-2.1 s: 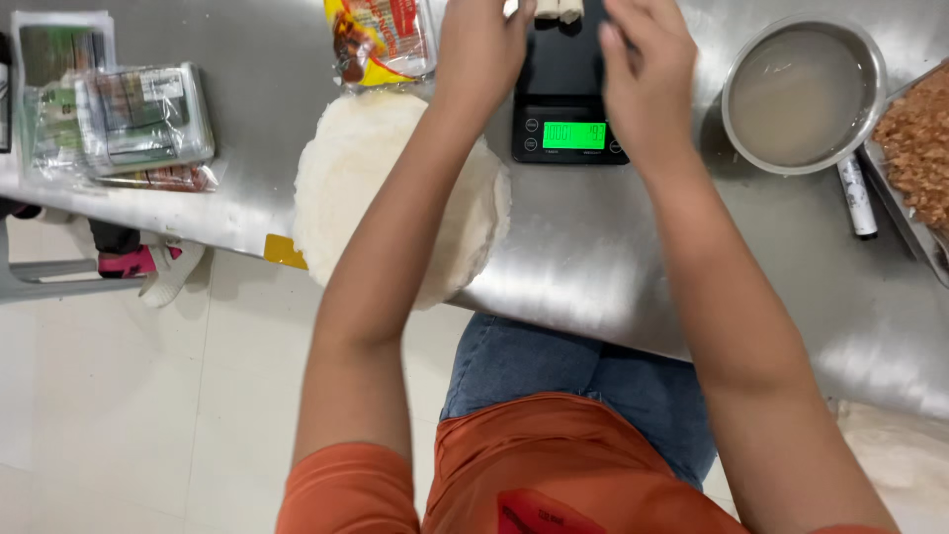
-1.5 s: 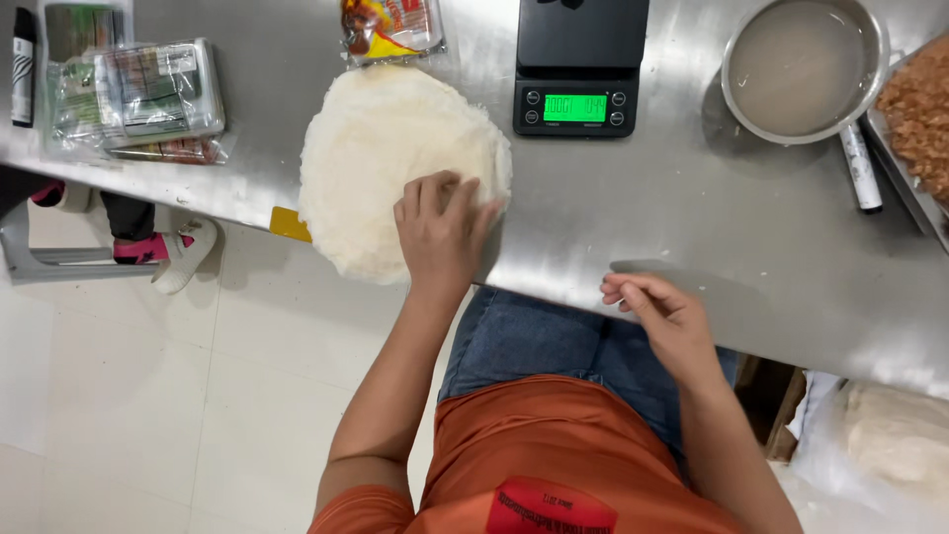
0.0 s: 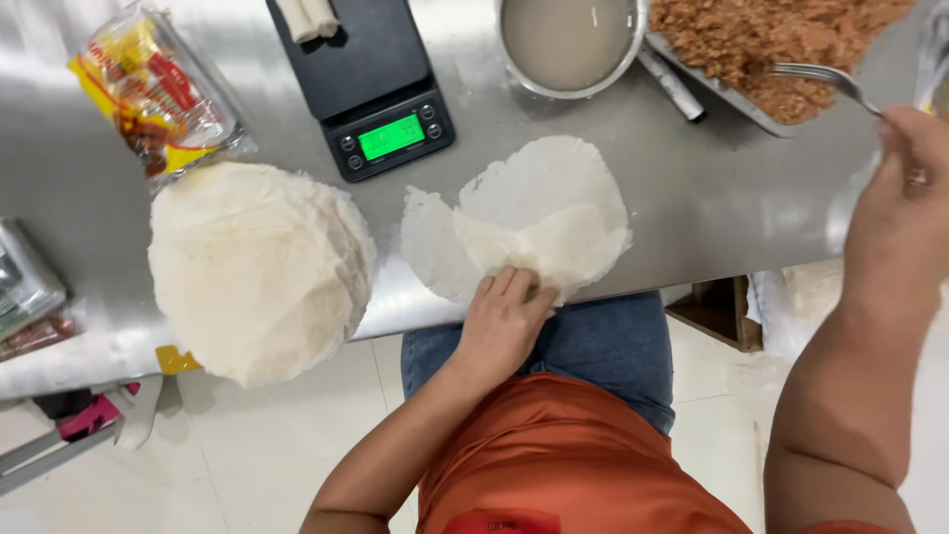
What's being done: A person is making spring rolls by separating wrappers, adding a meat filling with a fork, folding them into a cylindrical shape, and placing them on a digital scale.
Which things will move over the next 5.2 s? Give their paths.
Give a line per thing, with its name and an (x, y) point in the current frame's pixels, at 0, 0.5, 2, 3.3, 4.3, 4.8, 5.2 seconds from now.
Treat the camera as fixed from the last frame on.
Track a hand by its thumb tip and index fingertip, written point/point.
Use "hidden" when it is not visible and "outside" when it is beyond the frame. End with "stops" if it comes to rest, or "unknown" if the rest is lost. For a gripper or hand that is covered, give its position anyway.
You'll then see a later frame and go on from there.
metal fork: (845, 85) (808, 62) (782, 109) (780, 139) stops
thin white spring roll wrapper: (546, 215) (550, 217) (546, 222) (543, 213) (537, 215) (569, 212) (547, 214)
left hand: (548, 311)/(552, 302) (549, 300)/(547, 302) (555, 302)/(540, 303) (551, 264)/(541, 255) (480, 274)/(483, 263) (543, 263)/(568, 255) (531, 269)/(539, 280)
right hand: (894, 136)/(886, 123) (881, 82)/(835, 78) (835, 143)/(817, 120) (559, 266)/(556, 257) (544, 263)/(523, 256) (617, 258)/(611, 248) (571, 263)/(561, 246)

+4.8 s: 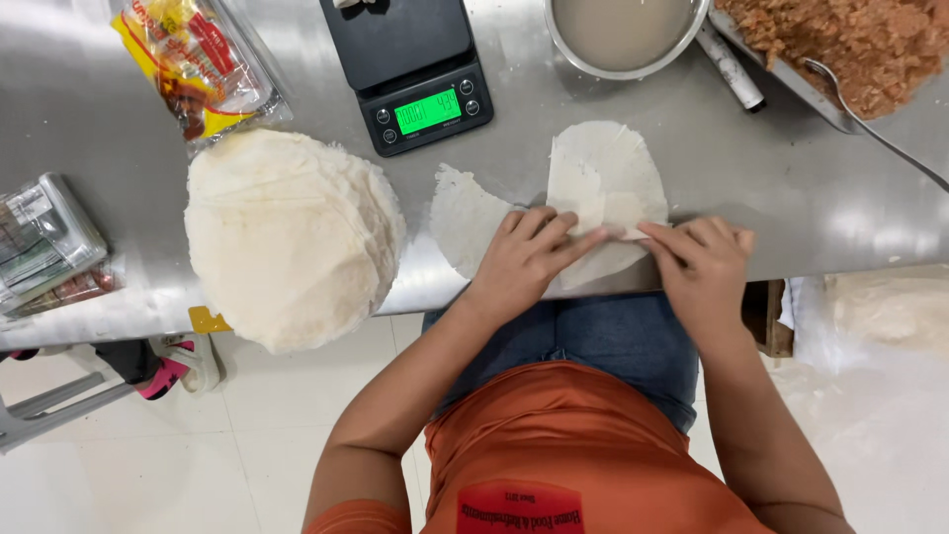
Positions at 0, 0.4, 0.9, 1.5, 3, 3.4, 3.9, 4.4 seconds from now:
thin white spring roll wrapper: (605, 193) (581, 194) (579, 184) (571, 208) (573, 199) (584, 196) (570, 184) (578, 163)
left hand: (573, 245)/(601, 238) (559, 250)/(568, 262) (561, 201)/(559, 203) (544, 230)/(556, 228) (577, 216)/(586, 212) (575, 218)/(574, 215) (563, 176)/(565, 182) (560, 160)/(566, 160)
right hand: (651, 244)/(646, 234) (602, 247)/(593, 229) (598, 206)/(592, 202) (594, 237)/(585, 228) (644, 163)/(566, 177) (655, 196)/(608, 168) (593, 182)/(588, 186) (604, 158)/(596, 153)

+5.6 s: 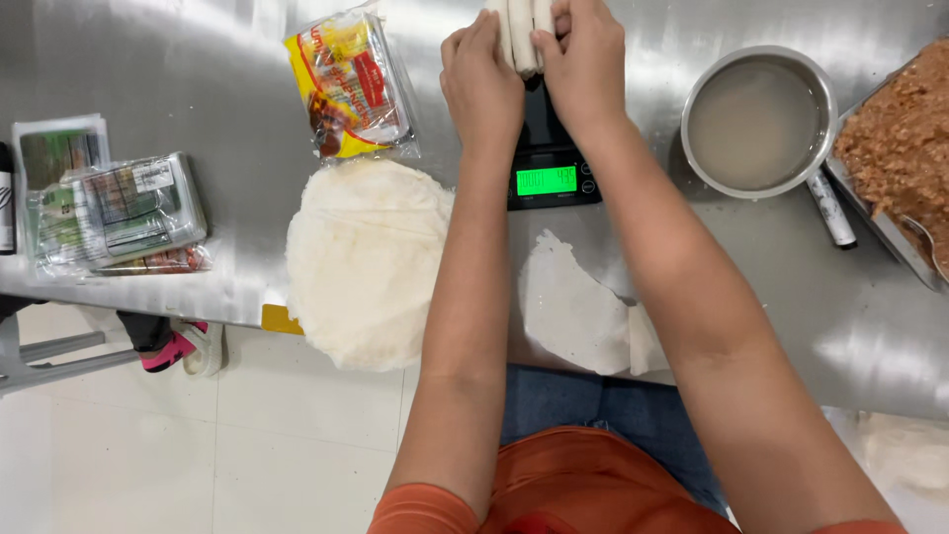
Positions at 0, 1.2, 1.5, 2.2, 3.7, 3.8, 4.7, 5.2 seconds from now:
metal fork: (933, 255) (933, 255) (933, 255) (933, 255) (933, 255) (933, 255) (933, 255) outside
thin white spring roll wrapper: (541, 33) (562, 57) stops
torn white spring roll wrapper: (578, 311) (621, 317) (652, 333) (711, 253) (626, 280) (626, 279) (641, 289) (631, 290)
left hand: (499, 45)/(500, 14) (640, 397)/(621, 392) (701, 374)/(697, 337) (683, 303)/(721, 319) (650, 323)/(643, 325) (647, 321)/(642, 323) (662, 357)/(665, 336) (626, 369)/(642, 371)
right hand: (541, 40)/(549, 26) (659, 386)/(656, 373) (749, 350)/(729, 337) (838, 355)/(814, 341) (708, 268)/(707, 265) (710, 271)/(708, 265) outside outside

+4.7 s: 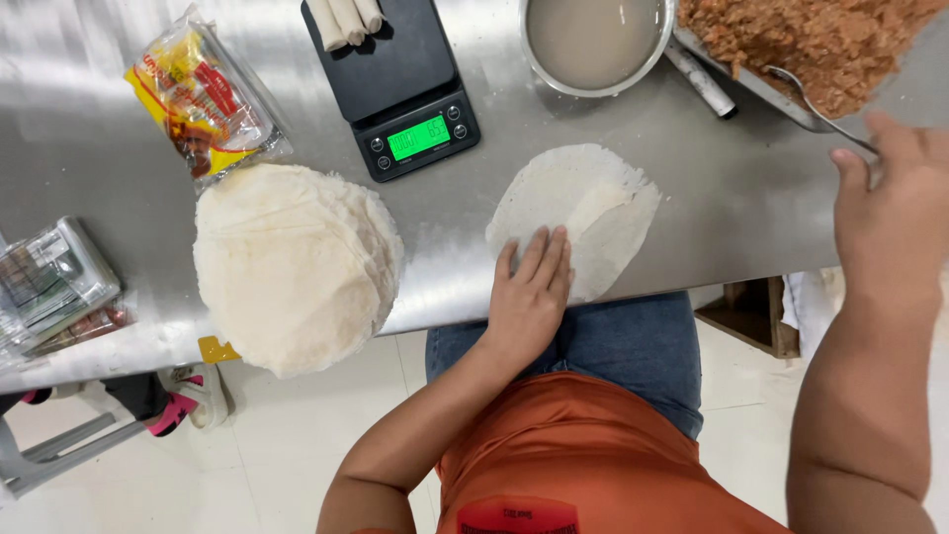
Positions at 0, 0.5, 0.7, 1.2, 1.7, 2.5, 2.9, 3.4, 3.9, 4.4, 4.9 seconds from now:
metal fork: (830, 125) (862, 54) (835, 92) (644, 252) (657, 255) (781, 187) (852, 147) stops
torn white spring roll wrapper: (575, 220) (570, 224) (566, 226) (562, 224) (566, 213) (572, 204) (562, 207) (565, 198) (561, 203) (587, 196) (589, 197)
left hand: (573, 275)/(570, 254) (546, 298)/(560, 295) (539, 306)/(553, 300) (548, 305)/(553, 303) (569, 282)/(553, 272) (569, 242)/(569, 237) (571, 259)/(563, 247) (540, 249)/(537, 226) (513, 262)/(520, 250) (559, 248)/(593, 237) (556, 250)/(600, 236)
right hand: (842, 160)/(872, 123) (945, 145)/(894, 91) (900, 144)/(866, 117) (667, 267)/(667, 261) (681, 261)/(686, 254) unknown

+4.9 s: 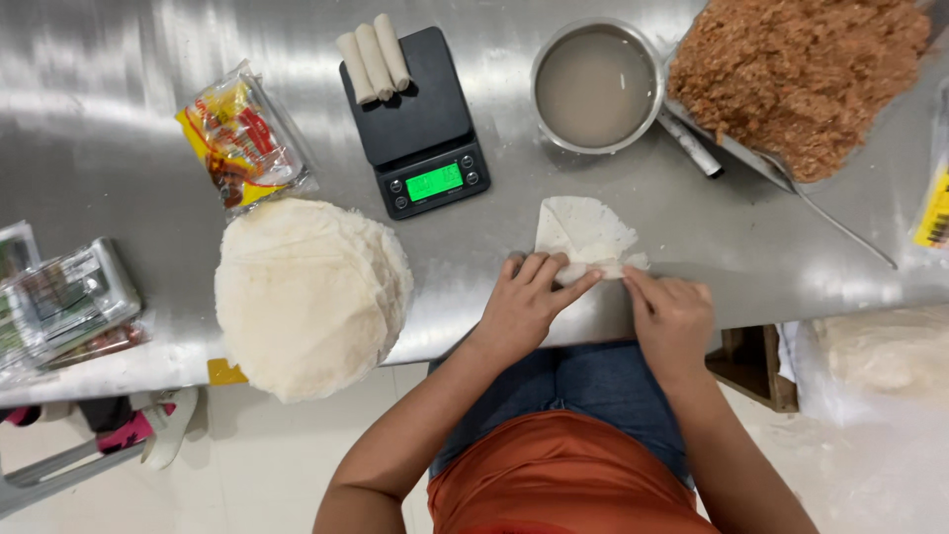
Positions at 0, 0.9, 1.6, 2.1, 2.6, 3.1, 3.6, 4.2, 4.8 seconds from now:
torn white spring roll wrapper: (587, 245) (569, 245) (567, 223) (572, 222) (567, 258) (566, 256) (565, 257) (571, 271) (566, 254)
left hand: (556, 292)/(597, 281) (552, 284)/(579, 245) (558, 271)/(568, 257) (551, 255)/(568, 246) (550, 279)/(554, 256) (553, 292)/(564, 276) (557, 296)/(565, 279) (560, 279)/(565, 271) (560, 276)/(562, 271)
right hand: (631, 286)/(626, 277) (590, 278)/(587, 274) (595, 259)/(576, 250) (590, 260)/(577, 245) (581, 273)/(578, 274) (636, 212)/(605, 154) (663, 235)/(606, 196) (583, 255)/(534, 250) (645, 279)/(590, 242)

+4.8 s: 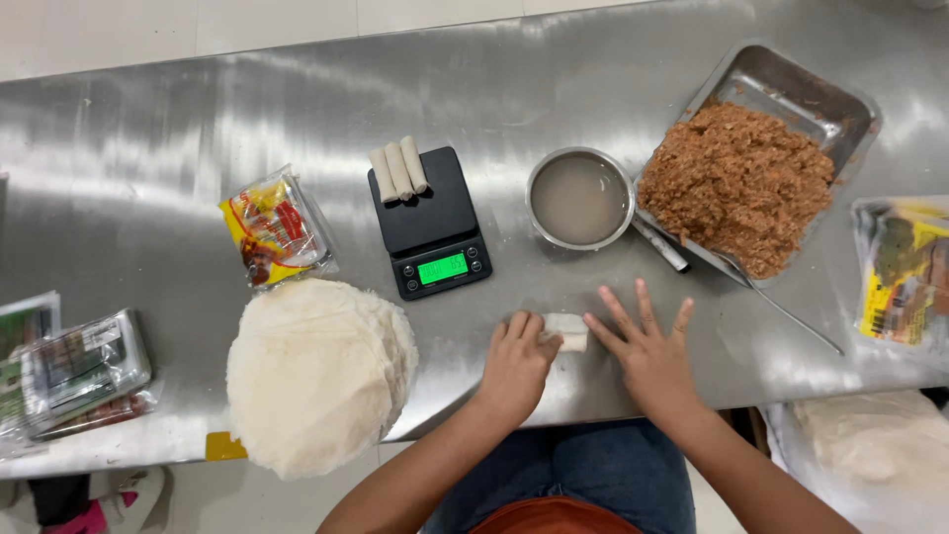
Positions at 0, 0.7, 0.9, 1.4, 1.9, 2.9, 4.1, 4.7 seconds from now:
torn white spring roll wrapper: (564, 335) (558, 321) (564, 320) (568, 348) (488, 304) (426, 161) stops
thin white spring roll wrapper: hidden hidden hidden hidden hidden (313, 370) (332, 375) (336, 377)
left hand: (557, 357)/(559, 352) (548, 325)/(545, 325) (551, 337)/(555, 327) (557, 368)/(552, 341) (490, 340)/(451, 302) (474, 335)/(466, 302) (356, 395)/(349, 393) (359, 413)/(365, 416)
right hand: (635, 362)/(584, 327) (580, 326)/(573, 323) (577, 339)/(570, 320) (591, 352)/(587, 329) (496, 319)/(494, 272) (490, 306)/(457, 295) (595, 418)/(590, 385) (572, 419)/(559, 389)

